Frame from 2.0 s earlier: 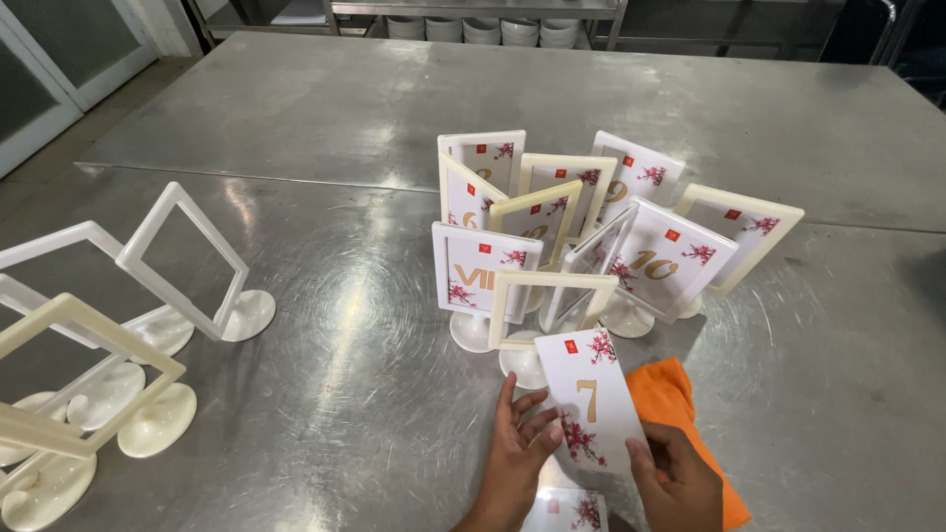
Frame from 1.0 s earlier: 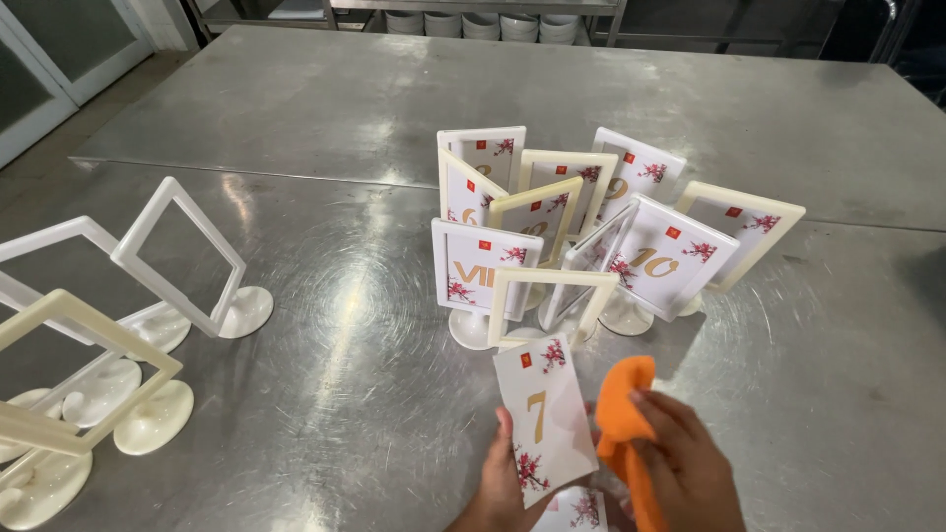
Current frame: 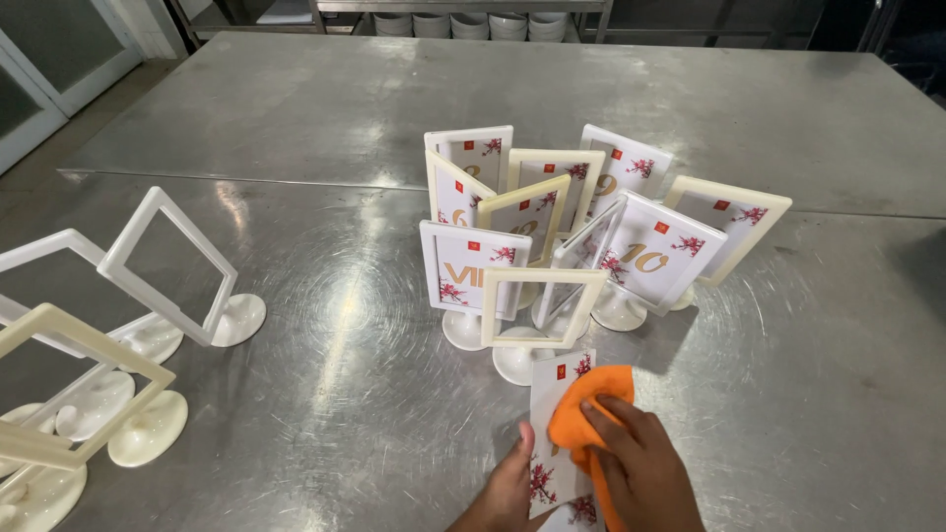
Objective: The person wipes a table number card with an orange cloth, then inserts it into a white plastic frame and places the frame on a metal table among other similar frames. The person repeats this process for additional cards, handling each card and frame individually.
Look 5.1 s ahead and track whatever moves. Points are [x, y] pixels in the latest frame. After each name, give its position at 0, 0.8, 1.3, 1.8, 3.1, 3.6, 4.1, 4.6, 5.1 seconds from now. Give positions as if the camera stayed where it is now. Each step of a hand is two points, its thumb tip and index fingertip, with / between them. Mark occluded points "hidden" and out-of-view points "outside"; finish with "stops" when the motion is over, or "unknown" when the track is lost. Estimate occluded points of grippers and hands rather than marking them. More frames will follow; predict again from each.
number 7 table card: [560, 432] [572, 447] [560, 424] [539, 413] [567, 429] [575, 450] [573, 440] [554, 422] [535, 410]
orange cloth: [591, 420] [589, 426] [553, 447] [539, 460] [554, 467] [594, 439] [573, 446] [545, 473] [530, 482]
left hand: [522, 416]/[583, 413] [537, 433]/[586, 424] [504, 411]/[591, 423] [497, 409]/[564, 417] [518, 417]/[589, 424] [552, 438]/[593, 442] [535, 429]/[587, 453] [520, 424]/[577, 436] [510, 417]/[566, 423]
right hand: [598, 451]/[582, 413] [602, 453]/[587, 411] [573, 479]/[552, 446] [559, 493]/[538, 459] [569, 503]/[548, 461] [604, 467]/[593, 421] [579, 480]/[571, 438] [563, 505]/[543, 473] [546, 523]/[526, 492]

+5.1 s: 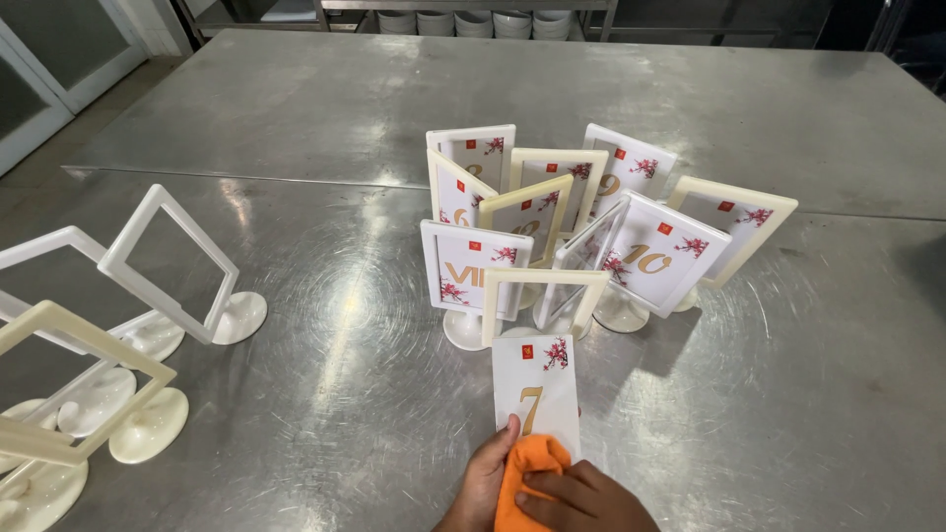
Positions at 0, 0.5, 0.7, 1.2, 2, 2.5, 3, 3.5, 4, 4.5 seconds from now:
number 7 table card: [537, 409] [529, 395] [558, 415] [636, 409] [649, 430] stops
orange cloth: [531, 482] [625, 429] [624, 453] stops
cream plastic stand frame: [541, 310] [541, 310] [541, 310] [541, 310] [541, 310] [555, 376] [551, 390] [553, 397] [559, 403] [551, 391]
left hand: [511, 416]/[567, 422] [507, 406]/[531, 392] [541, 425]/[559, 422] [585, 465]/[580, 495] [496, 364]/[465, 316] [490, 369]/[502, 355] [483, 386]/[492, 370] [485, 387]/[494, 370] [486, 393]/[496, 374] [485, 390]/[488, 376]
right hand: [546, 522]/[527, 490] [613, 445]/[612, 414] [628, 433]/[614, 401] [659, 417]/[656, 404] [603, 389]/[615, 337] [579, 388]/[577, 377] [590, 400]/[577, 394] [583, 407]/[577, 404] [584, 407]/[587, 405] [598, 397]/[598, 396]

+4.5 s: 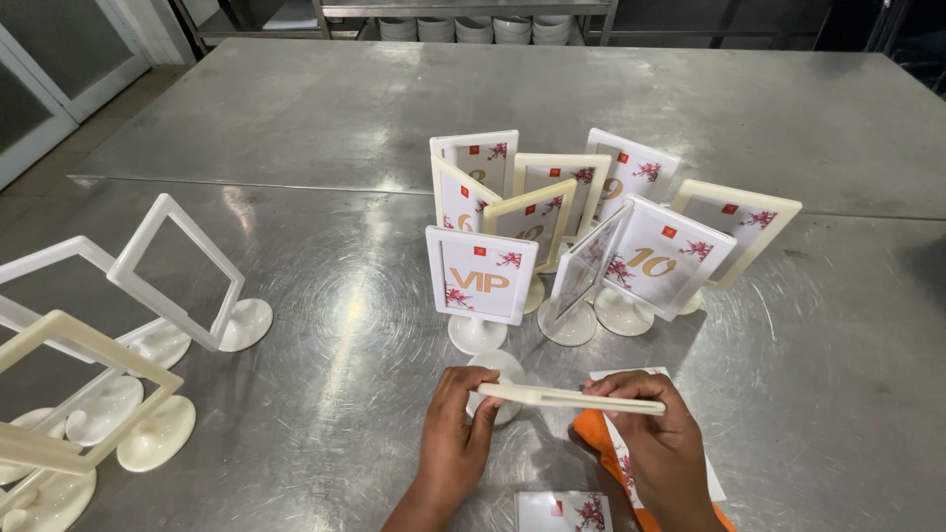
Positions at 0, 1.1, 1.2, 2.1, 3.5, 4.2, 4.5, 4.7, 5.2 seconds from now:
number 7 table card: [659, 434] [759, 310] [748, 318] [651, 350] [586, 382] [549, 379] [549, 383] [547, 382] [566, 333]
cream plastic stand frame: [560, 396] [519, 371] [527, 374] [554, 392] [561, 392] [550, 379] [551, 383] [549, 382] [567, 333]
left hand: [493, 395]/[497, 381] [470, 378]/[459, 370] [478, 383]/[464, 374] [496, 397]/[485, 394] [506, 402]/[499, 397] [506, 395]/[518, 376] [508, 404]/[510, 388] [509, 405]/[504, 386] [515, 388]/[500, 350]
right hand: [607, 402]/[608, 400] [776, 345]/[801, 312] [765, 349]/[791, 314] [690, 367]/[696, 347] [677, 381]/[686, 357] [579, 391]/[577, 372] [574, 396]/[567, 388] [571, 403]/[564, 386] [597, 369]/[601, 354]

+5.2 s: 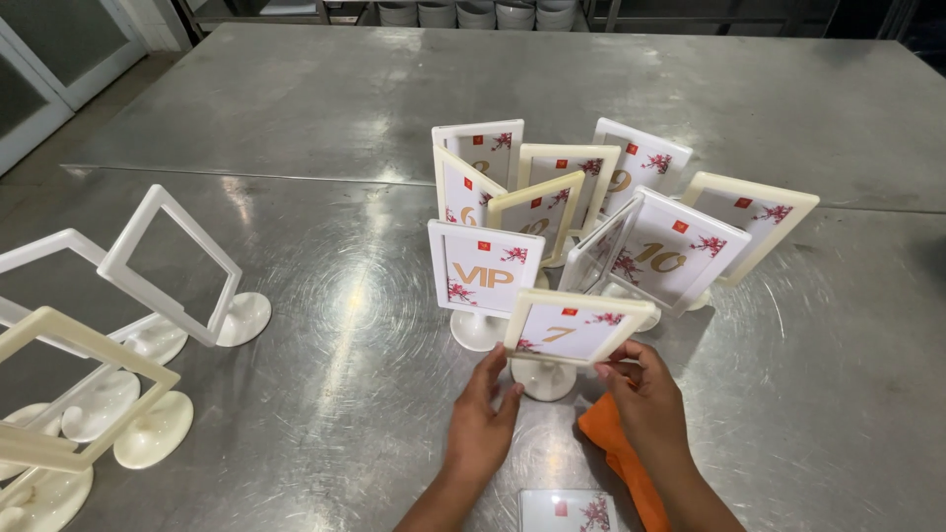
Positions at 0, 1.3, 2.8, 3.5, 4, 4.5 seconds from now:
number 7 table card: [569, 331] [549, 302] stops
cream plastic stand frame: [571, 331] [549, 302] stops
clear plastic sheet: hidden hidden hidden [575, 515] [580, 487] [556, 450]
left hand: [517, 387]/[501, 348] outside/[559, 461] outside/[558, 446] outside/[560, 453] [571, 495]/[572, 456] [512, 393]/[531, 385]
right hand: [601, 368]/[605, 352] [584, 526]/[575, 451] outside/[564, 444] outside/[578, 435] [585, 509]/[592, 469] [609, 461]/[608, 423]

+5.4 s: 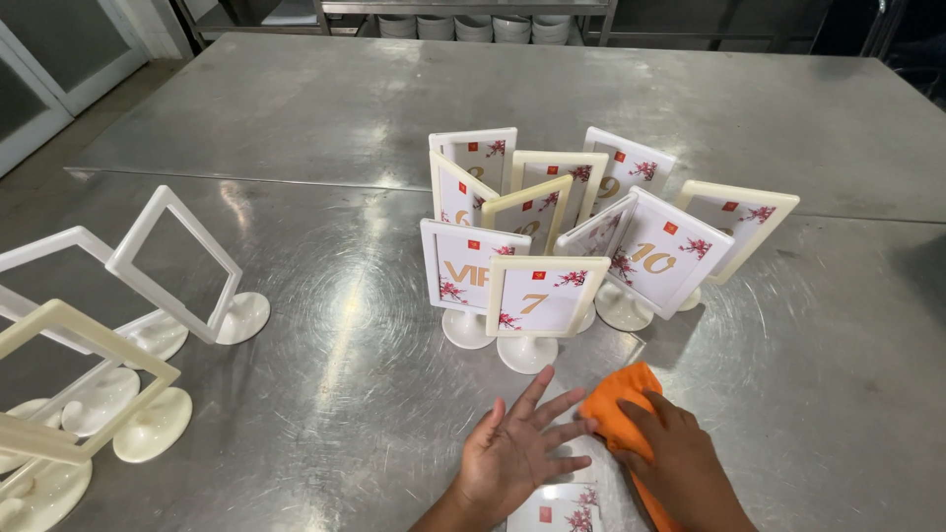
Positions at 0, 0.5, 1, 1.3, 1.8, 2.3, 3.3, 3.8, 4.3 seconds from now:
orange cloth: [627, 420] [543, 438] [532, 469] [592, 410] [604, 391] [603, 387] [584, 407] [535, 438] [519, 462]
clear plastic sheet: [535, 443] [534, 449] [537, 449] [548, 449] [555, 447] [559, 448] [550, 447] [539, 446] [525, 440]
left hand: [502, 396]/[554, 369] [493, 399]/[558, 374] [495, 395]/[562, 375] [502, 398]/[575, 383] [505, 400]/[589, 390] [511, 410]/[591, 403] [501, 397]/[588, 396] [495, 395]/[565, 382] [484, 385]/[546, 366]
right hand: [623, 451]/[623, 406] [564, 484]/[544, 442] [551, 503]/[532, 473] [605, 443]/[586, 404] [603, 419]/[595, 375] [607, 413]/[599, 366] [594, 438]/[580, 394] [546, 478]/[536, 435] [536, 499]/[516, 465]

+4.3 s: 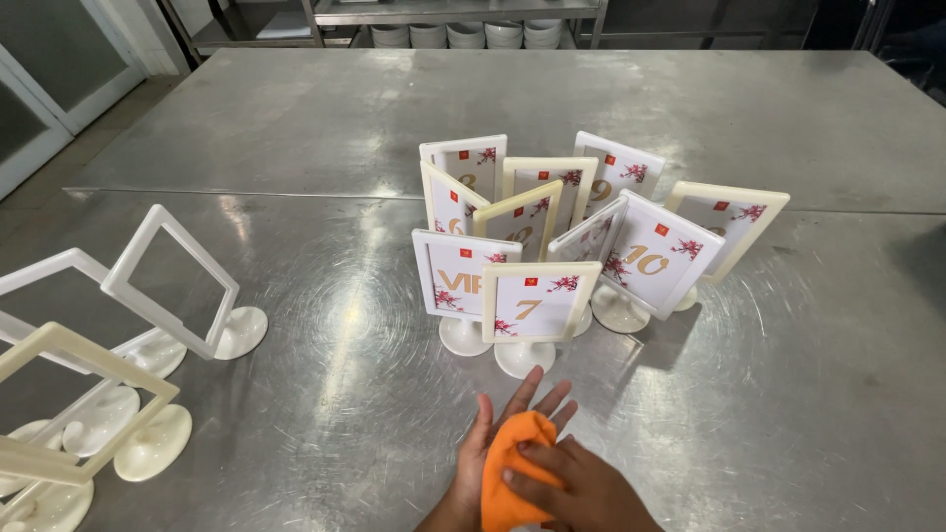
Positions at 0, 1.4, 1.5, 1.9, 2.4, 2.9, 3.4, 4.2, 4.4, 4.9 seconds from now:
orange cloth: [517, 468] [565, 423] [533, 461] [596, 408] [599, 407] [614, 396] [582, 411] [518, 478] [564, 424] [583, 417]
clear plastic sheet: [523, 446] [548, 457] [542, 457] [560, 460] [561, 464] [568, 465] [547, 459] [509, 441] [503, 438] [525, 449]
left hand: [480, 392]/[543, 371] [506, 407]/[575, 396] [502, 407]/[565, 390] [516, 415]/[587, 408] [518, 419]/[596, 416] [520, 423]/[597, 418] [504, 405]/[578, 391] [462, 389]/[523, 363] [451, 386]/[513, 356] [477, 398]/[550, 374]
right hand: [537, 505]/[515, 472] [572, 456]/[561, 416] [551, 479]/[525, 451] [610, 438]/[592, 391] [610, 436]/[592, 388] [623, 428]/[606, 382] [594, 445]/[575, 400] [538, 506]/[509, 479] [577, 460]/[559, 417] [598, 449]/[576, 404]

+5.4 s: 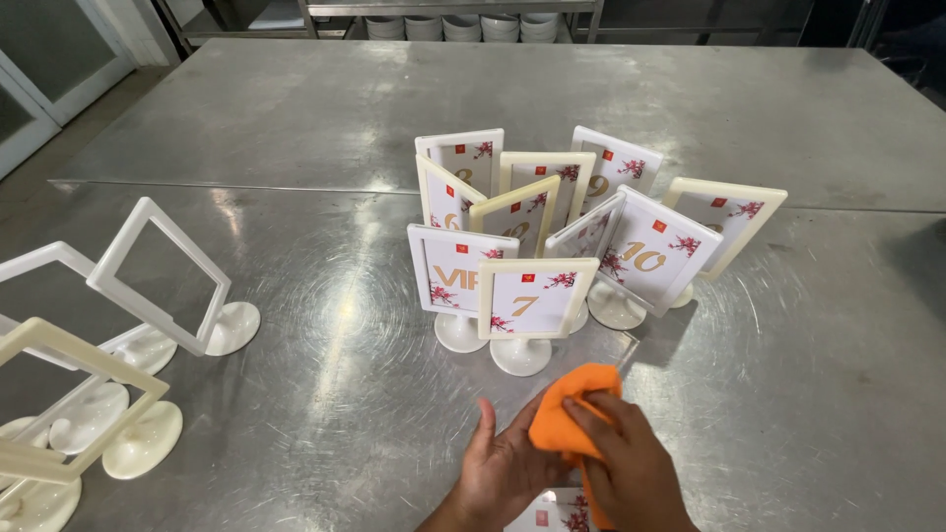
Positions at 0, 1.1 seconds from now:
orange cloth: [573, 417] [593, 415]
clear plastic sheet: [529, 451] [560, 468]
left hand: [484, 398]/[565, 382] [518, 420]/[599, 429]
right hand: [588, 450]/[565, 408] [598, 442]/[586, 395]

